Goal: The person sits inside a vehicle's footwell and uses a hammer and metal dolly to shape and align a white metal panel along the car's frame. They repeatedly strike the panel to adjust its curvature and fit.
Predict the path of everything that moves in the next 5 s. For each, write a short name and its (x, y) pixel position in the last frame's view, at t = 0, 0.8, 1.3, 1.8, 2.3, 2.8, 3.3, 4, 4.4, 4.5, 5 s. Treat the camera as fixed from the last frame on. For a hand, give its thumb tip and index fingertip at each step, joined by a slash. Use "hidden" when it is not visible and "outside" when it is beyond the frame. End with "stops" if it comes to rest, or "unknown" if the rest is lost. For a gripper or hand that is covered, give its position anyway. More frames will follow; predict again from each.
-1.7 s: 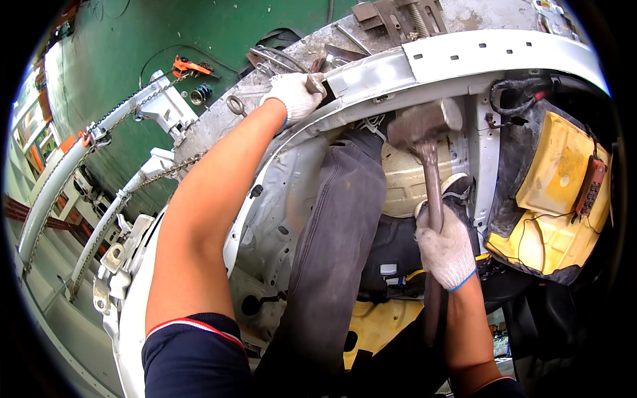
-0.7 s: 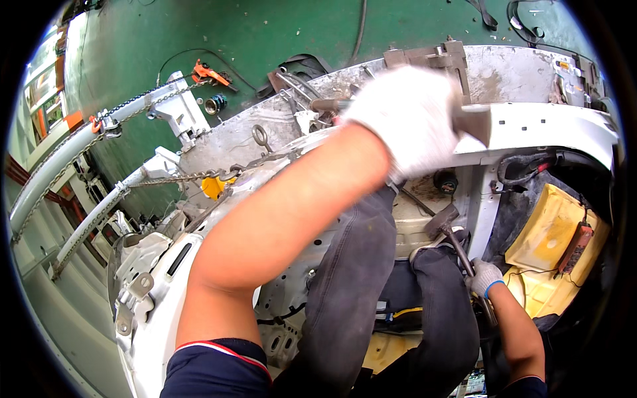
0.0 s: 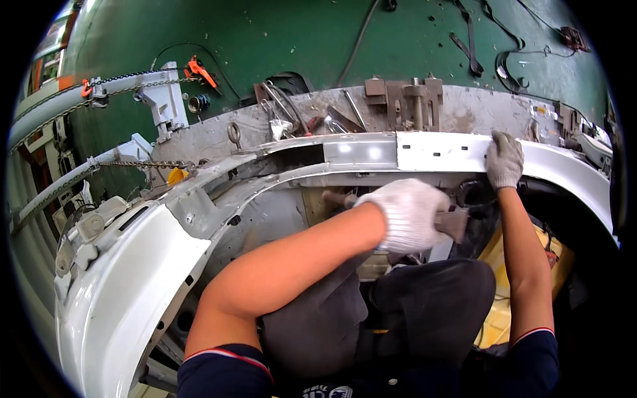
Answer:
flat-ended steel chisel (dolly): (403, 213) (304, 190) (305, 197) (305, 195) (304, 190) (306, 186) (306, 189) (304, 195) (306, 195) (306, 193) (307, 186)
left hand: (440, 239)/(429, 224) (329, 184)/(318, 180) (323, 189)/(309, 180) (322, 188)/(308, 183) (322, 184)/(307, 181) (325, 182)/(305, 183) (319, 185)/(307, 179) (320, 189)/(307, 182) (323, 188)/(311, 181) (321, 189)/(308, 180) (323, 182)/(306, 180)

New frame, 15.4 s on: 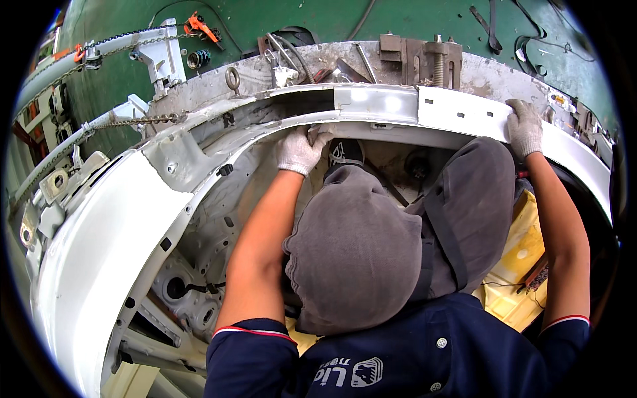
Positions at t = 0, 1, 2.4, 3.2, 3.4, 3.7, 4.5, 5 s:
steel sledgehammer: hidden hidden (438, 230) (415, 227) (429, 237) (444, 241) (365, 191) (406, 202)
flat-ended steel chisel (dolly): (311, 136) (368, 153) (314, 121) (310, 116) (313, 108) (321, 113) (312, 117) (317, 115)
left hand: (334, 134)/(305, 130) (402, 168)/(382, 163) (332, 129)/(318, 122) (339, 130)/(334, 113) (340, 116)/(328, 108) (342, 121)/(333, 112) (330, 119)/(329, 114) (329, 120)/(332, 110)
right hand: (514, 115)/(512, 103) (513, 112)/(511, 103) (479, 174)/(482, 168) (412, 238)/(416, 235) (417, 240)/(413, 245) (418, 245)/(414, 249) (344, 202)/(343, 207) (379, 215)/(378, 214)

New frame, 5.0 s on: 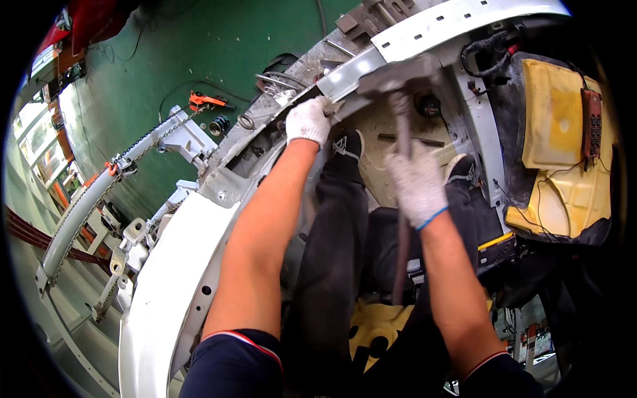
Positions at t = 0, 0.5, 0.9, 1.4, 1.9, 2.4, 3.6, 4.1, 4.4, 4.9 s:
steel sledgehammer: (402, 129) (409, 130) (442, 181) (432, 177) (567, 179) (466, 192) (556, 169) (454, 205) (443, 192) (466, 173)
left hand: (329, 111)/(328, 102) (334, 112)/(330, 104) (331, 110)/(327, 113) (333, 116)/(328, 109) (320, 117)/(325, 106) (325, 113)/(320, 115) (320, 114)/(324, 108) (331, 106)/(326, 107) (314, 117)/(317, 115) (316, 118)/(319, 108)
right hand: (394, 155)/(395, 156) (432, 157)/(428, 150) (424, 209)/(424, 209) (419, 206)/(421, 206) (599, 150)/(592, 133) (442, 207)/(445, 209) (501, 151)/(489, 150) (436, 225)/(438, 224) (431, 215)/(432, 217) (455, 204)/(456, 203)

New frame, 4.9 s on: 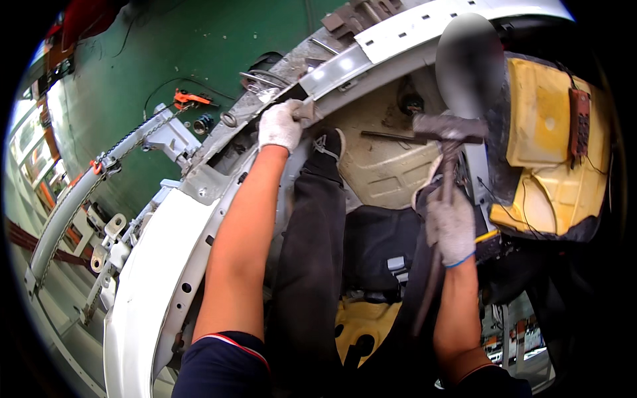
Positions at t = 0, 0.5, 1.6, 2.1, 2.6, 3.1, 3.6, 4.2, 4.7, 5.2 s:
steel sledgehammer: (448, 169) (362, 155) (432, 178) (517, 145) (461, 197) (439, 185) (556, 179) (448, 196) (427, 162) (451, 159)
right hand: (437, 201)/(438, 200) (372, 168)/(373, 168) (420, 205)/(423, 206) (444, 150)/(438, 142) (440, 216)/(444, 217) (424, 209)/(427, 208) (549, 149)/(533, 148) (430, 217)/(434, 217) (414, 200)/(418, 200) (435, 191)/(436, 188)

